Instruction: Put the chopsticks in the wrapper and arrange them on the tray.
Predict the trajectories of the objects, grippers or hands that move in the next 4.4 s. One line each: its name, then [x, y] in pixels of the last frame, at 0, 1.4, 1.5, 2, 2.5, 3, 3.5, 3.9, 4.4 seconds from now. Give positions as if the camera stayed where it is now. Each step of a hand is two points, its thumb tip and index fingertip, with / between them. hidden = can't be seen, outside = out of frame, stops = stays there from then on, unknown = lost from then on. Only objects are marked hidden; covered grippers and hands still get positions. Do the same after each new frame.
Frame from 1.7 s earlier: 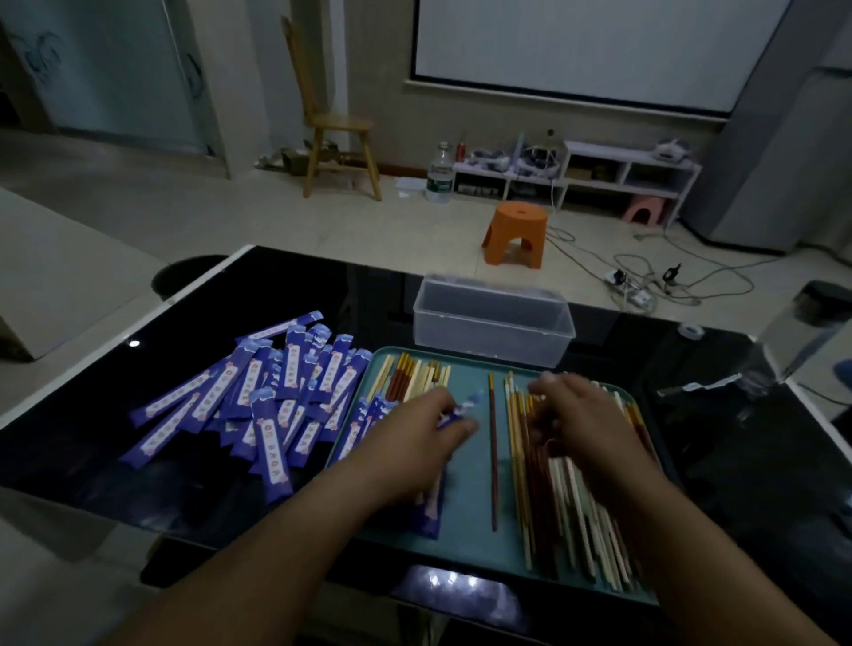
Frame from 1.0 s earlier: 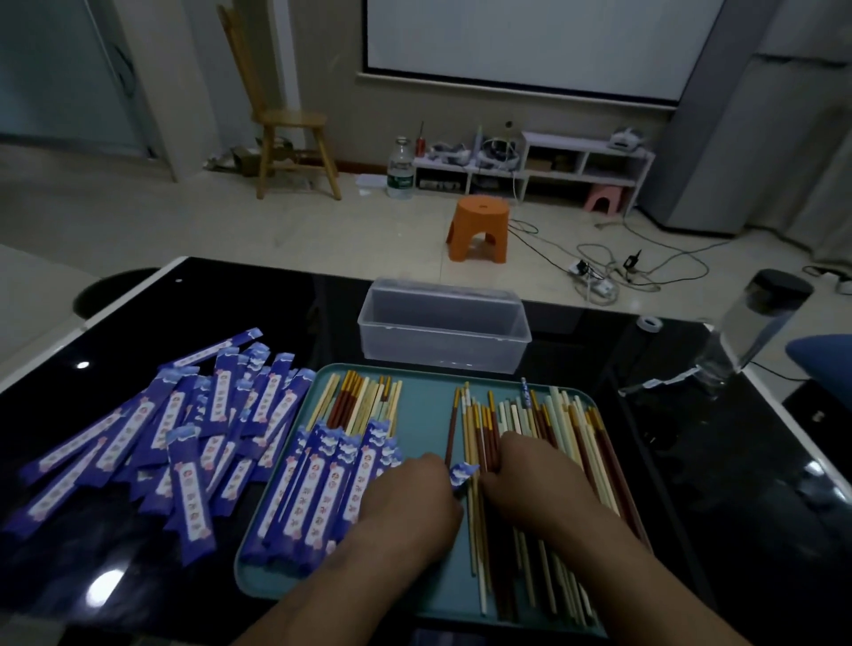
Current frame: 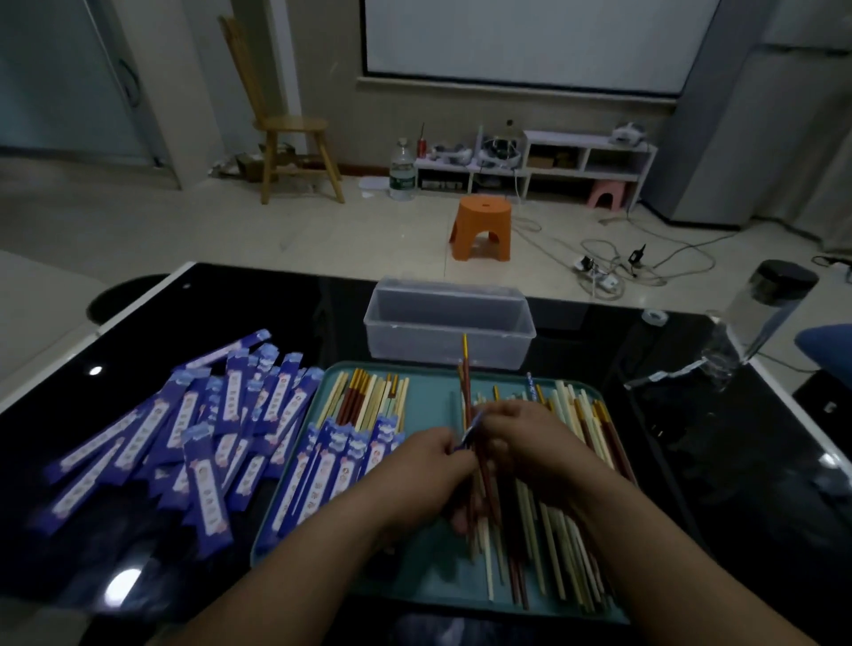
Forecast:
red chopstick pair with gold ends: [474, 429] [463, 458] [466, 461] [520, 404] [549, 379] [554, 383] [481, 429] [466, 453] [399, 440]
blue paper chopstick wrapper: [466, 437] [433, 492] [429, 496] [423, 473] [430, 469] [420, 457] [433, 515] [429, 514] [373, 486]
left hand: [470, 452]/[473, 467] [464, 472]/[472, 505] [462, 475]/[472, 509] [447, 433]/[448, 481] [465, 474]/[435, 482] [457, 456]/[431, 466] [462, 474]/[455, 493] [458, 476]/[452, 494] [400, 444]/[396, 466]
right hand: [477, 429]/[462, 432] [462, 444]/[443, 437] [458, 447]/[441, 455] [502, 392]/[501, 409] [536, 353]/[513, 365] [540, 359]/[527, 373] [462, 393]/[460, 427] [483, 387]/[472, 410] [478, 383]/[471, 384]

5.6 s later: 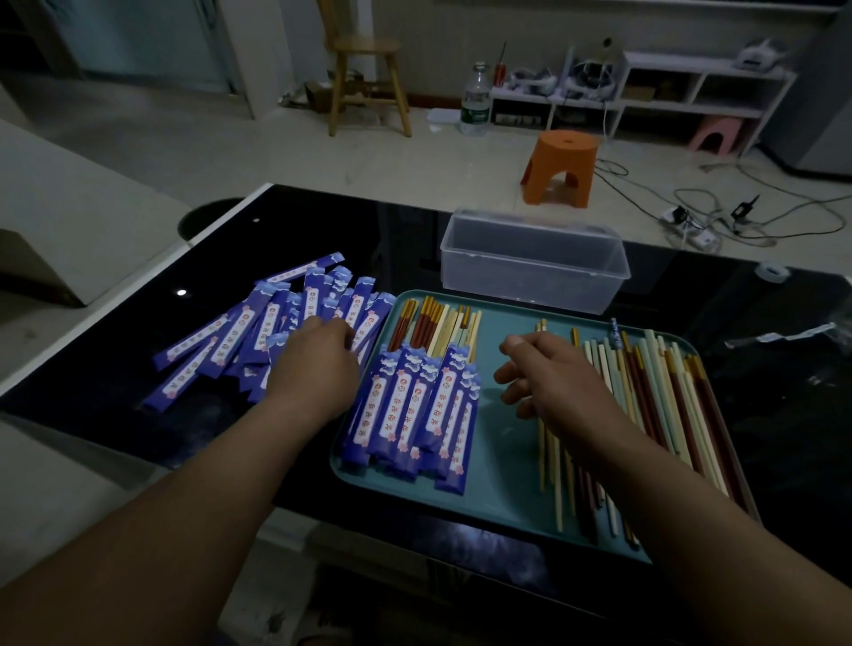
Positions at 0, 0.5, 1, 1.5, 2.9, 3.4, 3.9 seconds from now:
bamboo chopstick pair with white bands: [542, 426] [542, 426] [542, 426] [542, 426] [534, 417] [538, 431] [564, 341]
blue paper chopstick wrapper: [363, 330] [365, 323] [385, 295] [500, 384] [463, 370] stops
left hand: [350, 347]/[345, 335] [352, 348]/[336, 342] [372, 311]/[370, 308] [487, 408]/[492, 400] [483, 371]/[474, 368] stops
right hand: [512, 335]/[501, 349] [507, 338]/[495, 352] [568, 343]/[555, 354] [526, 346]/[519, 371] [515, 400]/[543, 408] [507, 402]/[538, 411] [553, 341]/[566, 369]

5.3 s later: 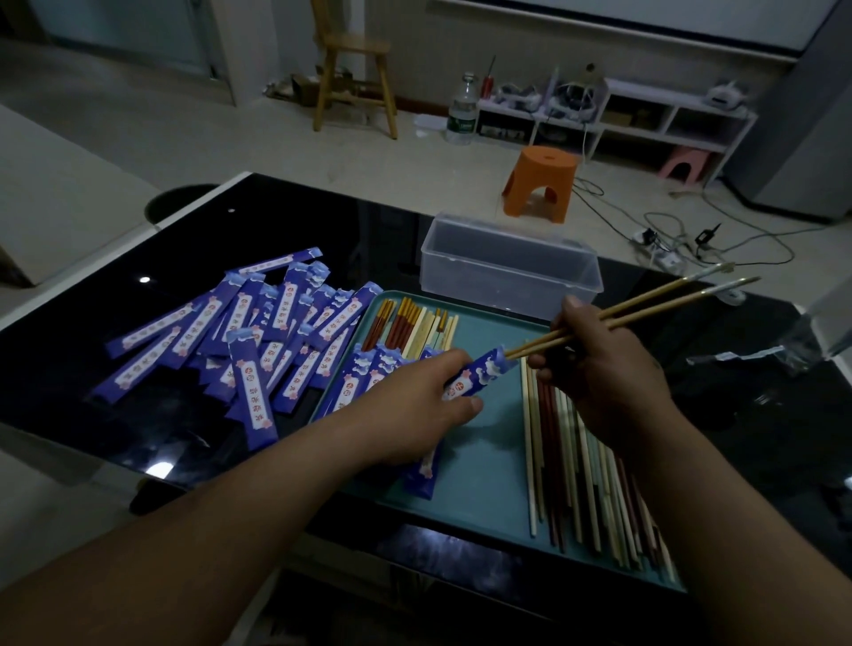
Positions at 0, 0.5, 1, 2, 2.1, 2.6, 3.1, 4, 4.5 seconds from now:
bamboo chopstick pair with white bands: [623, 313] [526, 357] [485, 377] [457, 351] [450, 344] [404, 347] hidden hidden hidden
blue paper chopstick wrapper: [446, 397] [445, 427] [439, 423] [420, 404] [422, 408] [383, 405] [393, 416] hidden hidden
pale wooden chopstick pair: hidden hidden hidden [530, 462] [530, 462] [530, 462] [530, 462] [525, 437] [517, 437]
left hand: [483, 398]/[471, 393] [483, 391]/[474, 413] [478, 385]/[471, 409] [456, 351]/[462, 372] [449, 347]/[452, 364] [404, 351]/[390, 352] [400, 349]/[394, 353] [515, 459]/[523, 438] [524, 448]/[521, 431]
right hand: [569, 301]/[551, 328] [575, 297]/[529, 325] [573, 307]/[563, 295] [462, 365]/[454, 389] [438, 384]/[433, 406] [472, 369]/[467, 389] [498, 359]/[491, 375] [531, 405]/[530, 396] [534, 402]/[531, 398]

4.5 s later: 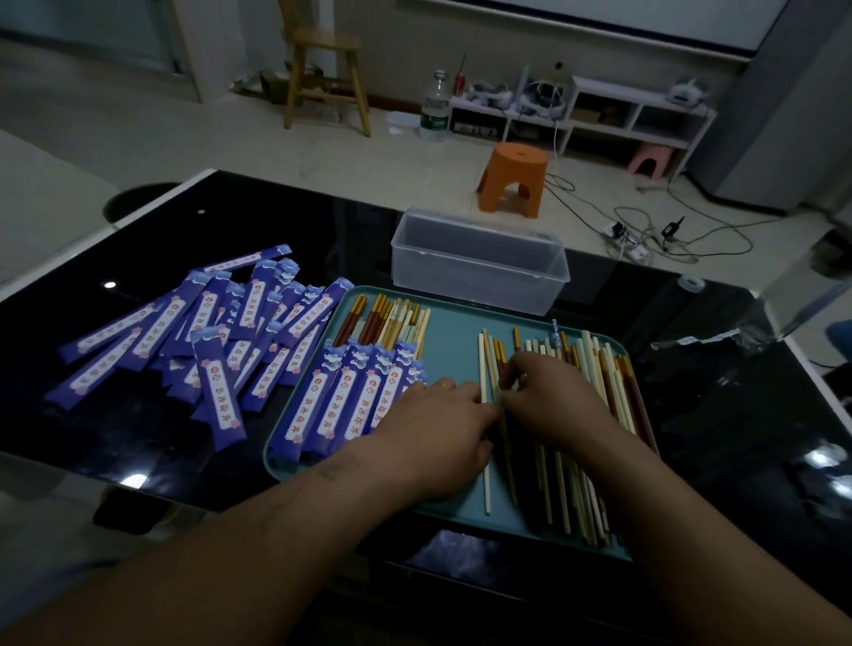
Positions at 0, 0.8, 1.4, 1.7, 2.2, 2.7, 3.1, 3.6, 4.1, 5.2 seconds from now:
pale wooden chopstick pair: [486, 424] [490, 420] [479, 429] [495, 366] [474, 363] [483, 355] [500, 313] [463, 311] [486, 311] [594, 287]
blue paper chopstick wrapper: [311, 314] [311, 314] [311, 314] [311, 314] [311, 314] [311, 314] [311, 314] [312, 314] [341, 274] [436, 383]
left hand: [495, 435]/[493, 419] [461, 408]/[465, 402] [458, 414]/[466, 413] [479, 395]/[465, 393] [461, 389]/[464, 408] [468, 388]/[456, 397] [426, 365]/[424, 367] [304, 338]/[291, 328] [335, 308]/[327, 315] [475, 375]/[456, 381]
right hand: [505, 390]/[502, 386] [484, 408]/[506, 420] [469, 418]/[483, 419] [483, 381]/[485, 390] [461, 376]/[456, 379] [466, 363]/[465, 381] [469, 339]/[474, 351] [437, 334]/[444, 360] [453, 329]/[457, 354] [563, 283]/[534, 303]

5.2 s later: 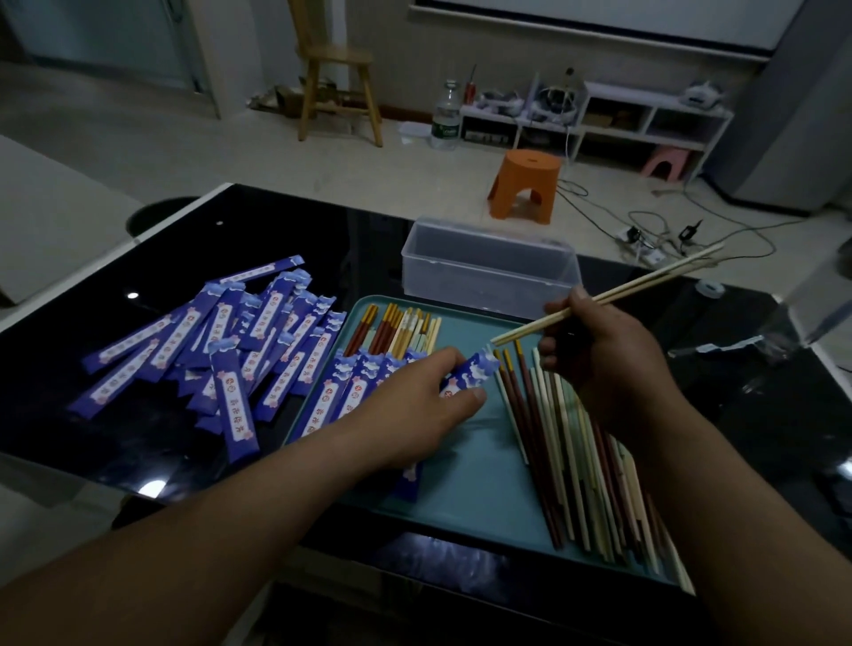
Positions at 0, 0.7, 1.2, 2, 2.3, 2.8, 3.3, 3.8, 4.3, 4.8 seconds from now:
pale wooden chopstick pair: [606, 296] [510, 346] [498, 395] [422, 340] [380, 350] hidden hidden hidden hidden hidden
blue paper chopstick wrapper: [446, 393] [447, 427] [441, 448] [398, 394] [362, 412] [351, 404] [353, 408] [353, 408] [353, 408] hidden
blue paper chopstick wrapper: hidden hidden hidden hidden hidden hidden hidden hidden [289, 340] [390, 335]
left hand: [485, 385]/[467, 391] [487, 383]/[485, 397] [487, 411]/[482, 426] [428, 341]/[435, 357] [390, 339]/[381, 354] [363, 350]/[351, 368] [359, 337]/[358, 346] [301, 378]/[279, 356] [278, 357]/[273, 346] [392, 339]/[371, 341]
right hand: [574, 292]/[545, 312] [497, 332]/[478, 357] [592, 307]/[582, 289] [469, 355]/[463, 370] [381, 392]/[382, 422] [408, 364]/[409, 389] [403, 363]/[400, 372] [349, 353]/[337, 366] [389, 347]/[384, 364] [452, 356]/[452, 377]

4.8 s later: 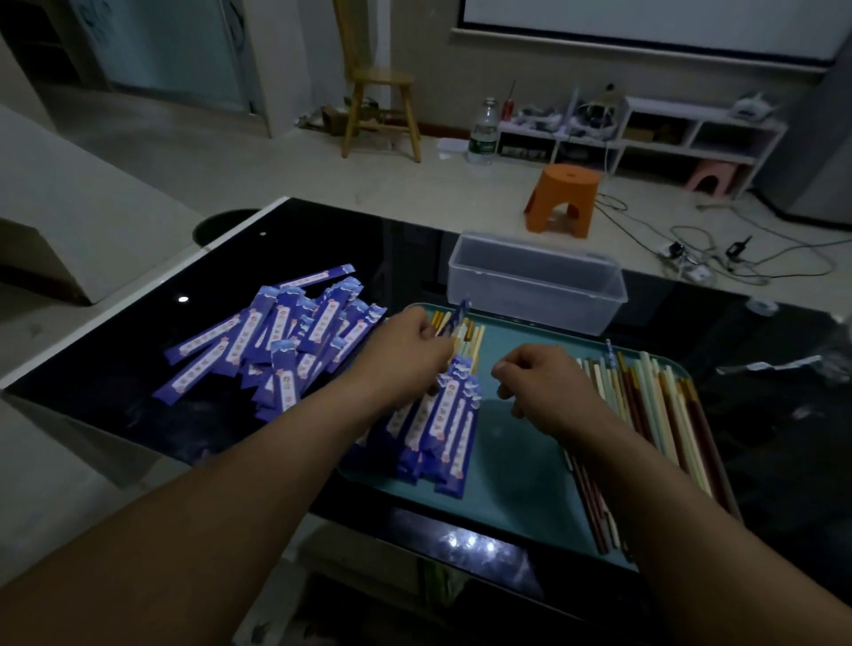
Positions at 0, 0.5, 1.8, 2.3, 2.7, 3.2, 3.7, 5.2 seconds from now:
red chopstick pair with gold ends: [583, 480] [573, 442] [578, 402] [545, 381] [596, 344] [631, 318] [617, 318] [541, 396]
blue paper chopstick wrapper: [443, 340] [468, 352] [536, 407] [501, 401] [489, 420] [484, 424] [477, 425] [484, 452]
left hand: [444, 343]/[426, 344] [478, 331]/[477, 361] [552, 394]/[562, 396] [528, 384]/[538, 410] [511, 359]/[538, 393] [509, 361]/[524, 410] [505, 357]/[519, 406] [529, 401]/[536, 440]
right hand: [500, 362]/[499, 382] [576, 419]/[582, 429] [575, 374]/[570, 386] [538, 367]/[539, 381] [591, 334]/[594, 344] [625, 308]/[604, 313] [612, 308]/[594, 318] [612, 317]/[605, 304]

